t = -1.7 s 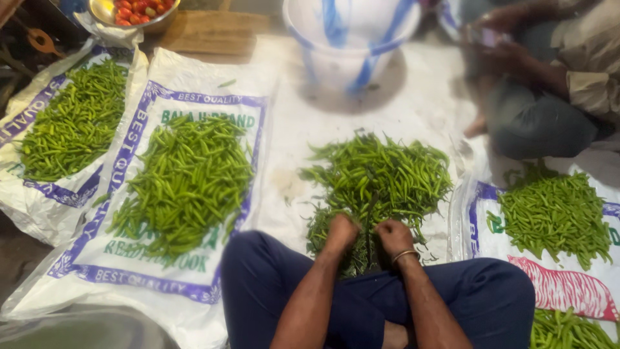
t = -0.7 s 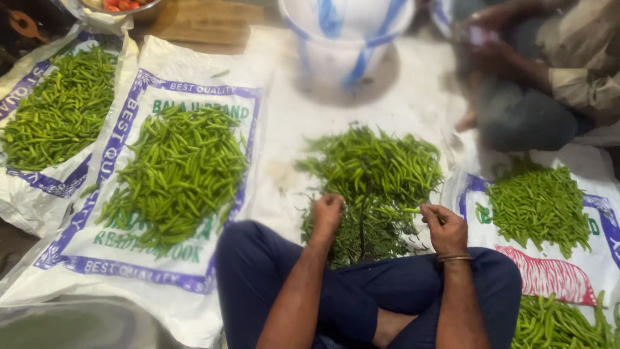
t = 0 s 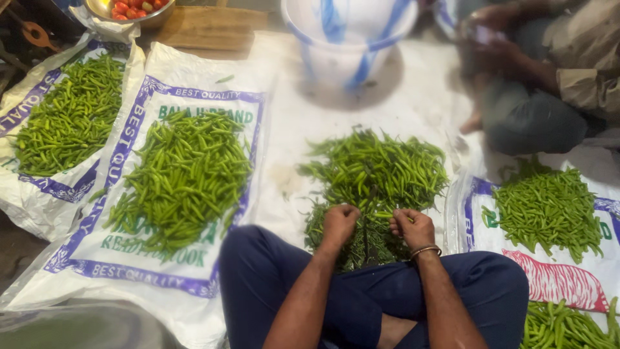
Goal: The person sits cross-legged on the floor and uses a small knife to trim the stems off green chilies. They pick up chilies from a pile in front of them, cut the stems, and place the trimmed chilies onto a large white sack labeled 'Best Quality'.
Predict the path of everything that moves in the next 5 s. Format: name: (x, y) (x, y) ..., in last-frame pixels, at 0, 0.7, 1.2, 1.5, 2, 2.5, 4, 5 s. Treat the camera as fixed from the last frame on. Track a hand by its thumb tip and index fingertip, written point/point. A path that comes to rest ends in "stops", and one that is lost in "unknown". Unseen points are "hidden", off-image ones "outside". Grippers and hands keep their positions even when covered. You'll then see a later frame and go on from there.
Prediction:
green chili: (387, 215) (367, 218) hidden hidden hidden hidden hidden hidden
left hand: (358, 211)/(357, 209) (371, 225)/(370, 216) (352, 205)/(350, 209) (299, 194)/(301, 192) (308, 181)/(304, 180) (340, 202)/(338, 200) (344, 216)/(329, 199) (373, 229)/(369, 228)
right hand: (397, 211)/(394, 213) (386, 218)/(380, 216) (387, 218)/(390, 215) (422, 205)/(424, 203) (418, 212)/(423, 208) (394, 216)/(392, 210) (425, 208)/(422, 202) (383, 222)/(382, 221)

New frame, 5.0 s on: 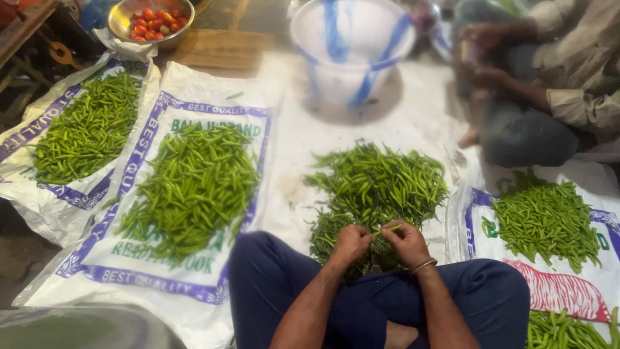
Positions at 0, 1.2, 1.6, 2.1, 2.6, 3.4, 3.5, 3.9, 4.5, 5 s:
left hand: (373, 237)/(370, 236) (377, 224)/(378, 223) (376, 226)/(378, 229) (357, 235)/(349, 222) (363, 228)/(362, 225) (360, 220)/(358, 218) (370, 220)/(366, 219) (378, 226)/(382, 229) (353, 219)/(354, 213) (362, 225)/(361, 220)
right hand: (383, 230)/(382, 229) (397, 226)/(390, 227) (382, 233)/(382, 231) (391, 224)/(393, 218) (396, 220)/(397, 216) (410, 224)/(407, 218) (404, 226)/(400, 220) (399, 226)/(399, 218) (442, 213)/(437, 207) (399, 241)/(401, 234)

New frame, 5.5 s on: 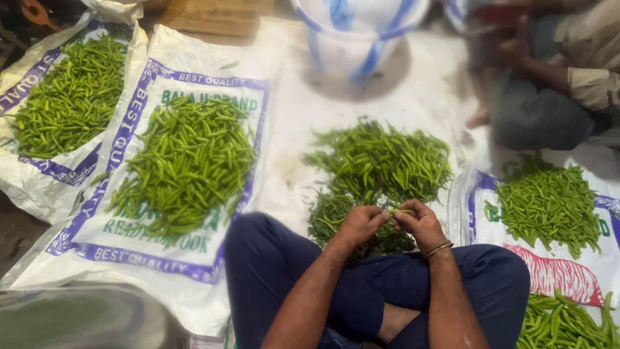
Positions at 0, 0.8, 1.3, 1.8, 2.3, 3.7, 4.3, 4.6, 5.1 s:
left hand: (386, 216)/(380, 221) (351, 217)/(343, 216) (353, 202)/(351, 202) (362, 210)/(361, 212) (374, 220)/(374, 214) (346, 193)/(346, 195) (361, 204)/(360, 203) (367, 211)/(366, 208) (373, 209)/(371, 214)
right hand: (398, 213)/(399, 208) (393, 246)/(386, 233) (390, 218)/(391, 213) (383, 217)/(385, 215) (389, 225)/(386, 207) (406, 218)/(407, 214) (400, 219)/(396, 215) (398, 217)/(395, 216) (398, 209)/(390, 211)

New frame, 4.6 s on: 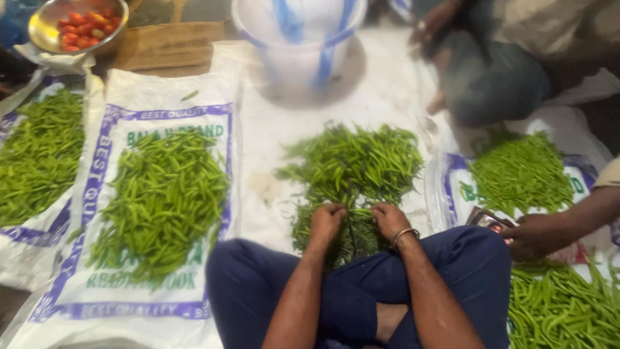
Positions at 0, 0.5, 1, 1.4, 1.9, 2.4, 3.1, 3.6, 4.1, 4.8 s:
green chili: hidden hidden hidden hidden hidden (371, 206) (366, 211) (363, 211) (351, 214) hidden
left hand: (342, 210)/(341, 207) (346, 208)/(346, 213) (326, 208)/(319, 202) (336, 209)/(331, 203) (330, 211)/(328, 209) (353, 208)/(352, 202) (339, 214)/(340, 209) (345, 222)/(342, 220) (349, 218)/(346, 211) (284, 190)/(278, 188)
right hand: (373, 210)/(371, 209) (370, 203)/(364, 206) (391, 188)/(388, 190) (387, 197)/(388, 193) (359, 204)/(353, 198) (364, 206)/(362, 205) (367, 211)/(368, 210) (367, 209)/(366, 209) (361, 214)/(361, 208) (357, 227)/(365, 209)

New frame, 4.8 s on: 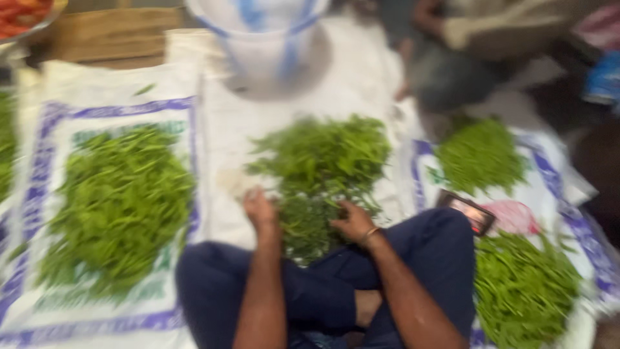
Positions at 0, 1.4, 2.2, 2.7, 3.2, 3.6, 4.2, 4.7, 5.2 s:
pile of untrimmed green chilies: (324, 155) (324, 155) (324, 155) (324, 155) (324, 155) (324, 155) (332, 144) (323, 130) (333, 149)
left hand: (258, 188)/(252, 186) (274, 193)/(275, 192) (313, 207)/(308, 200) (322, 208)/(321, 206) (312, 198)/(311, 196) (276, 191)/(263, 186) (302, 163)/(280, 169) (300, 156)/(281, 158) (325, 147)/(321, 134)
right hand: (334, 221)/(341, 202) (386, 175)/(383, 174) (345, 206)/(349, 206) (335, 224)/(332, 216) (385, 205)/(380, 209) (356, 188)/(358, 178) (280, 135)/(275, 113) (285, 154)/(286, 148) (336, 147)/(327, 134)

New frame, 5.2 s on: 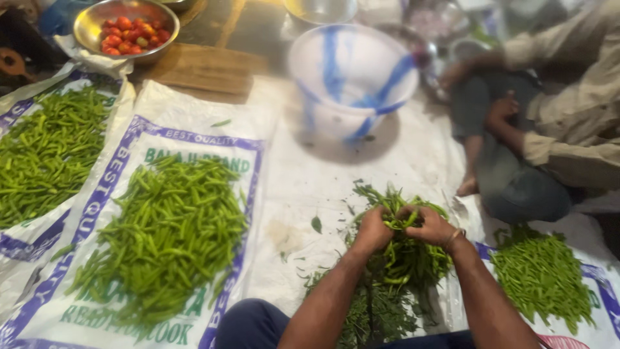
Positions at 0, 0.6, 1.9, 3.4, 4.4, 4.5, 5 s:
pile of untrimmed green chilies: (405, 238) (407, 234) (405, 261) stops
left hand: (390, 229)/(388, 213) (427, 253)/(418, 218) (328, 231)/(330, 230) (359, 288)/(360, 290) (362, 293)/(362, 294) (335, 271)/(332, 257) (315, 262)/(320, 262)
right hand: (405, 233)/(396, 216) (459, 255)/(452, 250) (433, 262)/(432, 257) (386, 297)/(390, 295) (383, 296)/(383, 292) (429, 284)/(427, 285) (430, 267)/(433, 263)

